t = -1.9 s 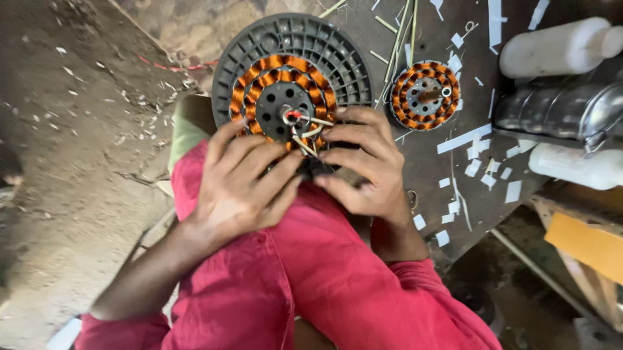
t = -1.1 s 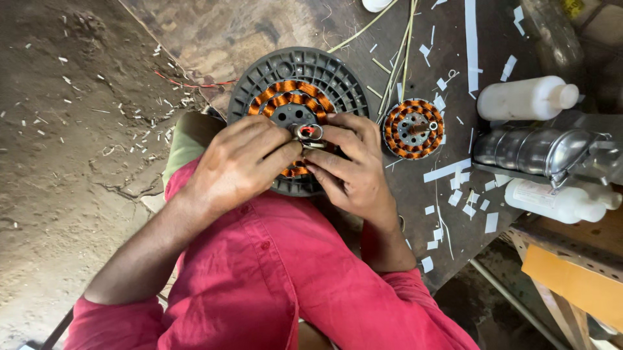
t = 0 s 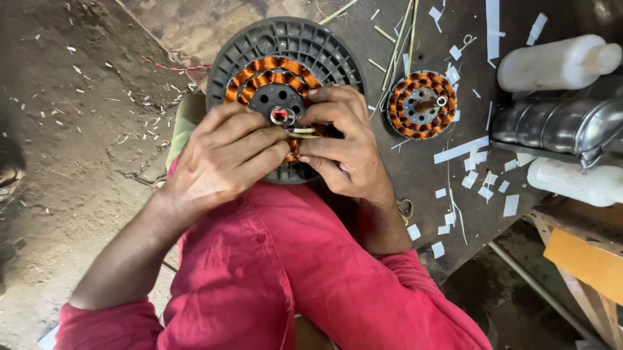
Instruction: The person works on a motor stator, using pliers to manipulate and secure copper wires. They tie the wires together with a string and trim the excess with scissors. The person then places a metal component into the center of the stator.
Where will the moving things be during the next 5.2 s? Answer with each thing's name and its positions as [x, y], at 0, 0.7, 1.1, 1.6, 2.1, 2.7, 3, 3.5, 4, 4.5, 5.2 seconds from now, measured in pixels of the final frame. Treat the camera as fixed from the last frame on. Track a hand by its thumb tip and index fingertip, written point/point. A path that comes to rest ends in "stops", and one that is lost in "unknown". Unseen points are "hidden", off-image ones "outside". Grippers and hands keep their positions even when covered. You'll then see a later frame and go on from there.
large copper-wound stator with lead wires: [275, 106] [274, 110] [280, 114] [280, 113] [289, 104] stops
left hand: [270, 160]/[283, 144] [278, 158]/[293, 147] [286, 158]/[288, 141] [267, 145]/[261, 128] [300, 159]/[309, 142] [277, 154]/[290, 128] [275, 150]/[287, 124] [274, 159]/[295, 138] [275, 156]/[296, 144] [292, 159]/[294, 149] [301, 160]/[297, 143]
right hand: [299, 162]/[302, 148] [295, 162]/[303, 149] [296, 166]/[305, 149] [322, 154]/[330, 129] [319, 158]/[326, 146] [301, 159]/[307, 143] [295, 154]/[306, 139] [305, 165]/[313, 153] [303, 167]/[316, 151] [304, 169]/[312, 155] [303, 162]/[314, 146]

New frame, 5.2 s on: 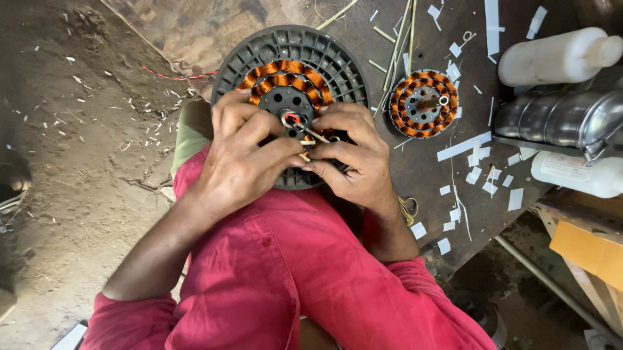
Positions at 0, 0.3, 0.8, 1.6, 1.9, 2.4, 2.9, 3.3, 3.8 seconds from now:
left hand: [302, 164]/[297, 147] [283, 161]/[259, 116] [294, 158]/[301, 143] [286, 148]/[288, 136] [285, 145]/[287, 132] [277, 159]/[290, 142] [285, 167]/[300, 151] stops
right hand: [304, 165]/[314, 150] [325, 153]/[333, 134] [303, 161]/[312, 153] [293, 163]/[300, 149] [290, 147]/[299, 142] [302, 167]/[308, 158] [299, 170]/[311, 162] [302, 168]/[309, 157] [300, 165]/[315, 149]

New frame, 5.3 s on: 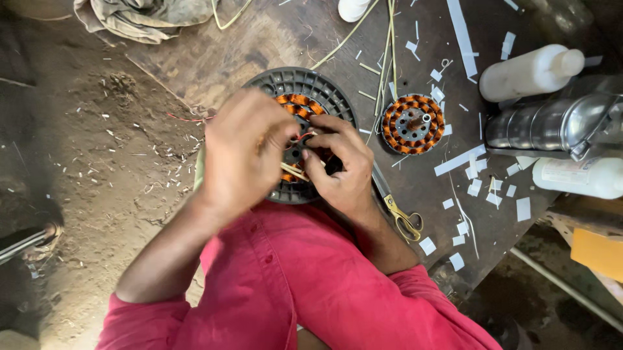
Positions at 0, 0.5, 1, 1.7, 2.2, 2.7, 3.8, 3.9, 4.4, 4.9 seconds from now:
large copper-wound stator with lead wires: [290, 137] [286, 139] [288, 137] [293, 142] [289, 135] [291, 124] [293, 140] [291, 138] [288, 142] [300, 144]
left hand: [292, 123]/[285, 122] [295, 119]/[280, 120] [275, 130]/[283, 141] [314, 149]/[287, 139] [310, 166]/[303, 166] [322, 163]/[311, 159] [306, 152]/[290, 142] [309, 143]/[292, 137] [299, 152]/[289, 147] [311, 156]/[308, 142]
right hand: [308, 154]/[312, 142] [294, 160]/[303, 146] [297, 155]/[303, 149] [304, 168]/[304, 156] [297, 162]/[302, 139] [300, 155]/[311, 134] [318, 156]/[310, 140] [317, 158]/[303, 142] [321, 165]/[310, 150] [316, 163]/[315, 152]

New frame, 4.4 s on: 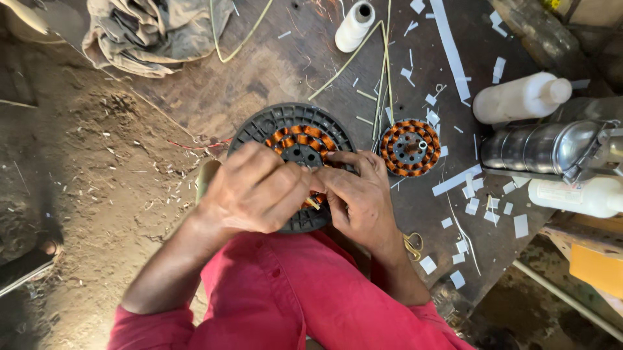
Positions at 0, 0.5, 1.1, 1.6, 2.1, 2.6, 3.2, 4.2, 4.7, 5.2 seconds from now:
large copper-wound stator with lead wires: [297, 165] [308, 167] [310, 164] [301, 167] [295, 163] [302, 163] [301, 166] [301, 162] [299, 153] [293, 151]
round black ribbed plastic base: [293, 167] [293, 167] [293, 167] [293, 167] [293, 167] [293, 167] [293, 167] [293, 167] [293, 167] [307, 150]
left hand: [307, 175]/[299, 171] [318, 179]/[317, 167] [317, 174]/[312, 164] [323, 169]/[307, 165] [319, 172]/[304, 168] [319, 176]/[319, 162] [306, 165]/[308, 170] [309, 175]/[310, 174] [319, 160]/[301, 147] [268, 169]/[250, 154]
right hand: [328, 187]/[317, 173] [322, 184]/[321, 174] [320, 181]/[325, 172] [318, 187]/[317, 174] [318, 177]/[319, 173] [306, 188]/[317, 171] [314, 175]/[321, 174] [306, 173]/[313, 158] [293, 190]/[327, 144] [299, 185]/[323, 141]

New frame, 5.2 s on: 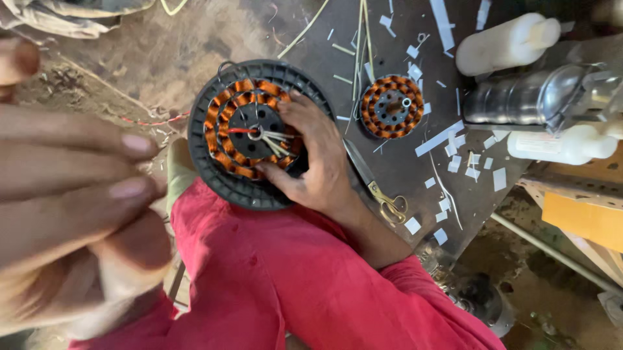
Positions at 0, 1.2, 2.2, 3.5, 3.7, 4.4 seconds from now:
large copper-wound stator with lead wires: [253, 128] [253, 115] [244, 113] [240, 129] [236, 135] [242, 128]
round black ribbed plastic base: [263, 133] [261, 117] [252, 122] [254, 137] [247, 142] [249, 137]
short white string: hidden hidden [425, 106] [278, 125] [267, 131] [273, 139]
left hand: [198, 181]/[169, 164] [293, 197]/[247, 134] [275, 180]/[235, 133] [268, 178]/[180, 100] [253, 189]/[198, 102] [255, 188]/[234, 150]
right hand: [266, 166]/[286, 114] [363, 78]/[373, 64] [436, 97]/[426, 98] [289, 120]/[286, 112] [278, 125]/[277, 118] [280, 138]/[277, 133]

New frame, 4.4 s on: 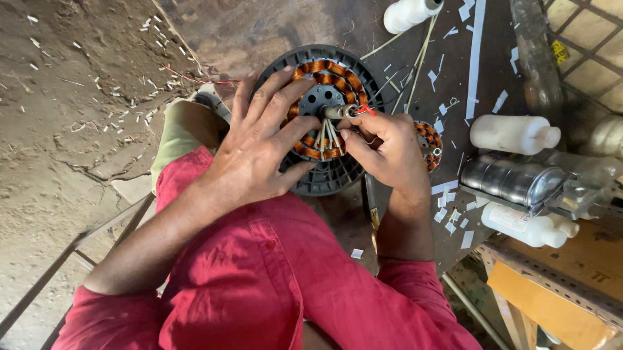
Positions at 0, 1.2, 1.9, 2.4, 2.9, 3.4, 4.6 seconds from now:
large copper-wound stator with lead wires: [321, 109] [320, 104] [319, 103] [318, 104] [317, 108] [325, 104] [339, 106]
short white string: [341, 131] [340, 127] [335, 120] [334, 124] hidden hidden [313, 145]
left hand: [307, 170]/[312, 126] [308, 165]/[310, 129] [306, 166]/[311, 132] [312, 169]/[305, 126] [307, 142]/[301, 135] [309, 122]/[306, 106] [324, 143]/[322, 139]
right hand: [348, 132]/[346, 128] [349, 131]/[343, 116] [341, 122]/[334, 104] [335, 131]/[335, 111] [331, 136]/[330, 113] [340, 136]/[345, 114] [337, 162]/[352, 151]

